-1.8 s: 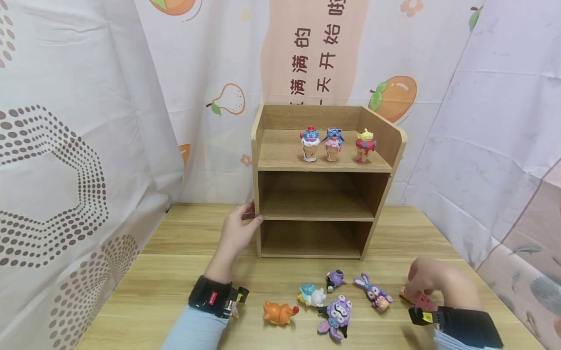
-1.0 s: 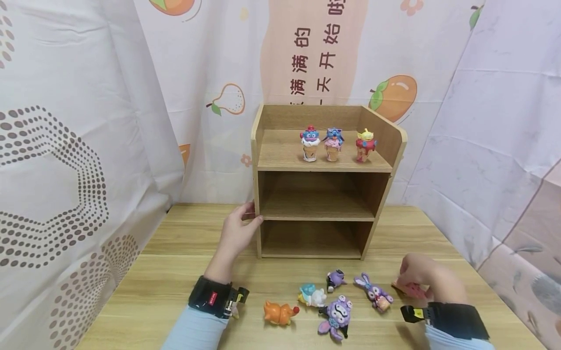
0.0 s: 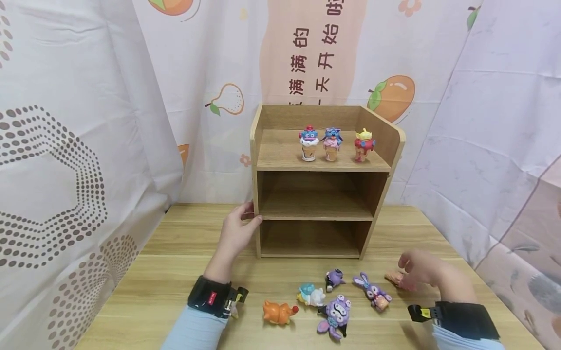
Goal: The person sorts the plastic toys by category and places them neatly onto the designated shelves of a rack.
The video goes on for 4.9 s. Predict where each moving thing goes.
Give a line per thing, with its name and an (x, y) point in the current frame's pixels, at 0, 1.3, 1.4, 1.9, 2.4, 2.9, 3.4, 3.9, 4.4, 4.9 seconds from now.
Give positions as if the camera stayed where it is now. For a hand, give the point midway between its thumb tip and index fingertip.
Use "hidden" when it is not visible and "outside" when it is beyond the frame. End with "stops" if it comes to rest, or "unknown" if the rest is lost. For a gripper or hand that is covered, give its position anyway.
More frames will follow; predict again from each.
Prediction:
pink ice cream cone toy: (401, 280) (399, 267) (399, 265) (397, 265) (395, 264) (395, 261) (393, 253) (384, 242) (367, 230) (351, 213)
right hand: (408, 278) (404, 269) (405, 267) (405, 267) (401, 268) (399, 268) (396, 261) (388, 249) (372, 235) (356, 218)

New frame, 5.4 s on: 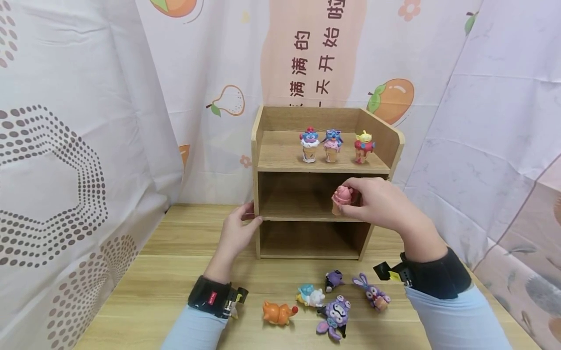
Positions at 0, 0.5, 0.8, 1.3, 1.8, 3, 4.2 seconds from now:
pink ice cream cone toy: (342, 198) (332, 179) (326, 167) (308, 152) (292, 149) (281, 146) (281, 146)
right hand: (346, 202) (339, 183) (333, 171) (315, 157) (298, 153) (287, 144) (283, 143)

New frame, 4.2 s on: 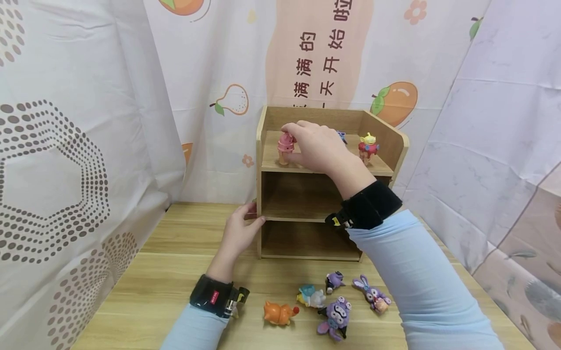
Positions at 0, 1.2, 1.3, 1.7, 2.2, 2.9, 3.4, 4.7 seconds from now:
right hand: (287, 144) (286, 140) (286, 140) (285, 140) (285, 139) (308, 137) (324, 161) (344, 228)

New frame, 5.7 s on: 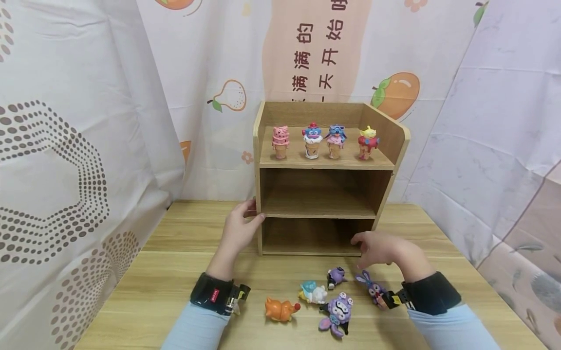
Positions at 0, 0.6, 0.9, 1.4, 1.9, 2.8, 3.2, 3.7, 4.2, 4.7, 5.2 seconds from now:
purple long-eared rabbit toy: (375, 290) (375, 290) (375, 290) (377, 292) (376, 290) (371, 277) (369, 271) (367, 256) (367, 243) (367, 227) (368, 208)
right hand: (361, 258) (369, 269) (373, 278) (377, 289) (378, 291) (373, 279) (370, 271) (370, 258) (372, 244) (374, 225) (377, 207)

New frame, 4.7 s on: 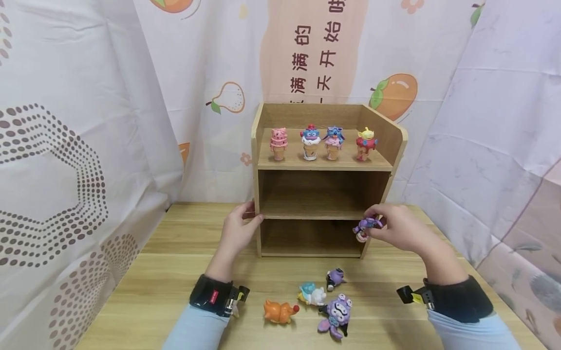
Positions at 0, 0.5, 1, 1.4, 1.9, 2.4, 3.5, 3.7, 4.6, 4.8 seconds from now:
purple long-eared rabbit toy: (366, 227) (366, 208) (359, 199) (357, 197) (355, 197) (352, 196) stops
right hand: (373, 226) (375, 208) (367, 197) (365, 195) (362, 195) (359, 194) (364, 189) (363, 193) (359, 205) (359, 204)

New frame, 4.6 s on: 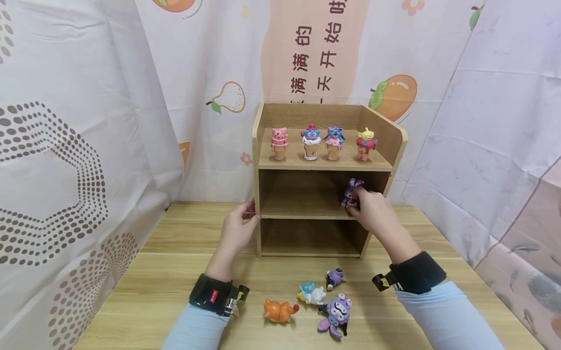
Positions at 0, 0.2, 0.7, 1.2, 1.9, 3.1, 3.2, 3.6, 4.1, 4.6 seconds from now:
right hand: (359, 205) (359, 204) (361, 202) (361, 203) (355, 218) (348, 260) (348, 263) (346, 271) (342, 278) (341, 280)

